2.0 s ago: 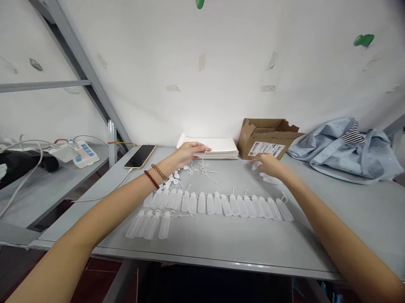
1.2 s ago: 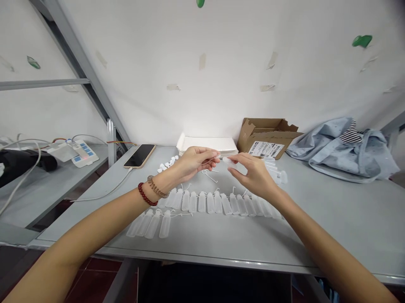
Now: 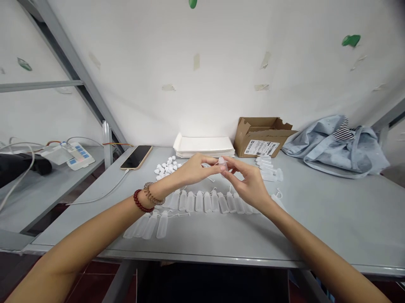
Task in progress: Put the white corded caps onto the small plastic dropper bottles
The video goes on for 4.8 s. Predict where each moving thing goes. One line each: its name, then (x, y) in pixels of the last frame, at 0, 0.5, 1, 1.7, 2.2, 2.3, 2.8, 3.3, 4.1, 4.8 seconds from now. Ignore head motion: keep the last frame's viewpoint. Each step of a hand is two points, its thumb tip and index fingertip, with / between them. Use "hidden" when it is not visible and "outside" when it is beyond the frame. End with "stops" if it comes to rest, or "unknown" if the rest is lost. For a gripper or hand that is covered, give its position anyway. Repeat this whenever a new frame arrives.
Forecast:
small translucent dropper bottle: (223, 165) (220, 173) (197, 191) (171, 230) stops
white corded cap: (221, 159) (219, 162) (200, 178) (179, 218) stops
small translucent dropper bottle: (268, 178) (268, 178) (268, 178) (268, 178) (268, 178) (268, 178) (268, 178) (268, 178) (268, 178) (242, 169)
white corded cap: hidden hidden hidden hidden hidden hidden hidden hidden (212, 168) (223, 157)
left hand: (226, 164)/(227, 174) (221, 185)/(225, 163) (198, 202)/(199, 184) (169, 241)/(172, 225) (164, 239)/(166, 224) (163, 239)/(165, 224) (162, 243)/(163, 224) (186, 181)/(184, 180) (205, 170)/(202, 175) (221, 159)/(220, 160)
right hand: (223, 170)/(220, 156) (222, 173)/(214, 167) (209, 192)/(205, 172) (192, 223)/(193, 229) (193, 223)/(194, 230) (193, 222)/(194, 229) (192, 223)/(193, 226) (249, 159)/(247, 161) (270, 176)/(266, 175) (242, 172)/(240, 168)

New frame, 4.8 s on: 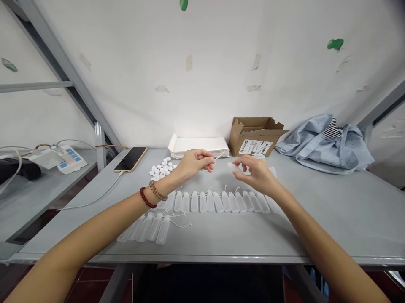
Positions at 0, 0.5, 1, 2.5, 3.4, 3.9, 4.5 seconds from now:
small translucent dropper bottle: (235, 168) (228, 169) (229, 169) (230, 166) (213, 179) (203, 195) (170, 237)
white corded cap: (217, 157) (226, 158) (227, 156) (228, 163) (214, 169) (207, 180) (182, 221)
left hand: (215, 159)/(214, 160) (224, 159)/(225, 162) (224, 160)/(227, 162) (233, 167)/(236, 171) (217, 192)/(218, 172) (204, 203)/(209, 183) (170, 247)/(176, 228)
right hand: (236, 171)/(234, 168) (227, 172)/(226, 168) (227, 170)/(225, 167) (231, 168)/(225, 165) (211, 182)/(206, 177) (213, 184)/(205, 189) (193, 224)/(192, 229)

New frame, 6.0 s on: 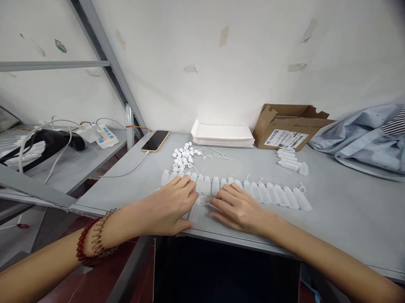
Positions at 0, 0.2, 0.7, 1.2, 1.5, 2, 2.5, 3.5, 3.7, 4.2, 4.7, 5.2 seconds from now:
small translucent dropper bottle: (288, 165) (288, 165) (288, 165) (294, 165) (289, 164) (266, 153) (260, 162) (257, 162) (258, 160) (257, 159) (258, 165) (259, 172)
white corded cap: hidden hidden (218, 153) (221, 140) (224, 133) (245, 148) (258, 159) (253, 155) (255, 153) (252, 152) (255, 155) (259, 157)
left hand: (191, 223)/(190, 207) (193, 225)/(192, 204) (213, 153)/(214, 155) (215, 142)/(214, 146) (216, 135)/(215, 139) (240, 148)/(240, 151) (251, 158)/(253, 159) (254, 155)/(252, 164) (256, 154)/(245, 168) (256, 170)/(252, 164) (250, 172)/(247, 164) (257, 182)/(254, 163)
right hand: (212, 212)/(213, 206) (228, 198)/(227, 190) (295, 157)/(291, 155) (298, 160)/(300, 162) (284, 165)/(287, 165) (257, 161)/(259, 154) (252, 167)/(258, 159) (252, 167)/(260, 160) (253, 166)/(262, 154) (253, 166)/(252, 155) (255, 164)/(255, 158) (261, 157)/(261, 161)

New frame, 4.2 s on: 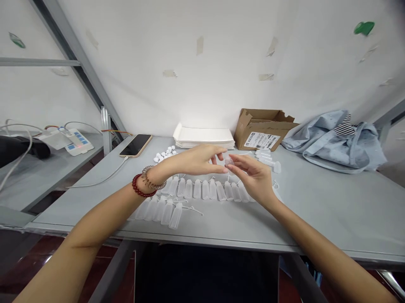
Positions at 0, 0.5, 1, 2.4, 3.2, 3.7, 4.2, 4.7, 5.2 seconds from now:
small translucent dropper bottle: (228, 161) (230, 167) (231, 172) (219, 171) stops
white corded cap: (228, 154) (231, 156) (235, 159) (224, 166) (220, 165) stops
small translucent dropper bottle: hidden hidden hidden hidden (275, 165) (277, 150) (229, 157) (229, 160) (229, 163)
white corded cap: hidden hidden hidden hidden (189, 158) (197, 153) (209, 149) (223, 152) (225, 156)
left hand: (230, 170)/(228, 165) (226, 173)/(224, 166) (232, 182)/(230, 164) (220, 180)/(217, 166) (185, 158)/(186, 160) (194, 159)/(195, 161) (213, 142)/(212, 148) (225, 152)/(224, 156) (228, 158)/(226, 160)
right hand: (229, 167)/(228, 157) (229, 165)/(230, 160) (235, 158)/(236, 162) (244, 157)/(241, 156) (276, 169)/(280, 171) (277, 153)/(283, 159) (229, 161)/(227, 165) (227, 163)/(225, 166) (225, 166)/(223, 163)

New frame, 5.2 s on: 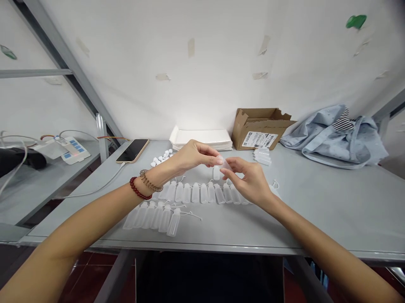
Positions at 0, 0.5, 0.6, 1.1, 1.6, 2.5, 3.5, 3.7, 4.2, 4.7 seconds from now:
small translucent dropper bottle: (226, 166) (229, 155) (231, 156) (219, 173) (193, 205) (198, 220) (188, 226) (185, 224) stops
white corded cap: (221, 158) (228, 144) (229, 140) (224, 158) (201, 195) (200, 203) (193, 210) (192, 212) stops
left hand: (224, 161)/(222, 162) (207, 129)/(216, 138) (222, 152)/(220, 139) (219, 184)/(218, 166) (192, 218)/(196, 197) (197, 232)/(198, 209) (183, 239)/(187, 218) (182, 238)/(181, 219) (181, 239)/(181, 218) (175, 162)/(175, 167)
right hand: (222, 169)/(220, 165) (232, 157)/(225, 149) (234, 155)/(224, 151) (224, 169)/(214, 167) (210, 198)/(206, 204) (204, 206)/(198, 196) (201, 212)/(195, 213) (201, 213)/(199, 217) (211, 192)/(206, 193) (255, 150)/(256, 151)

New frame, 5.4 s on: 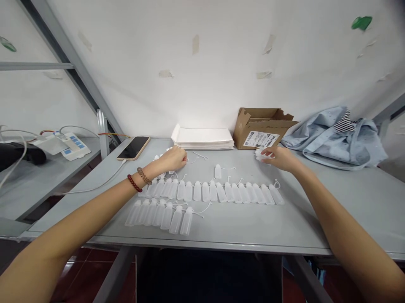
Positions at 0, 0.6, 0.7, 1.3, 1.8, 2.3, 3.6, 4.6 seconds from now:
small translucent dropper bottle: (262, 157) (250, 155) (239, 156) (226, 169) (224, 170) (220, 183) (197, 224) (198, 224)
white corded cap: (188, 160) (209, 153) (216, 155) (231, 161) (230, 158) (225, 170) (205, 210) (206, 210)
left hand: (182, 162)/(181, 167) (204, 157)/(203, 157) (211, 159)/(210, 155) (229, 165)/(230, 167) (229, 183)/(229, 163) (224, 196)/(226, 170) (200, 239)/(191, 216) (191, 155)/(192, 156)
right hand: (262, 160)/(261, 156) (250, 157)/(251, 156) (240, 160)/(240, 159) (225, 174)/(225, 173) (224, 172)/(223, 171) (232, 172)/(227, 176) (212, 215)/(221, 220) (264, 155)/(263, 151)

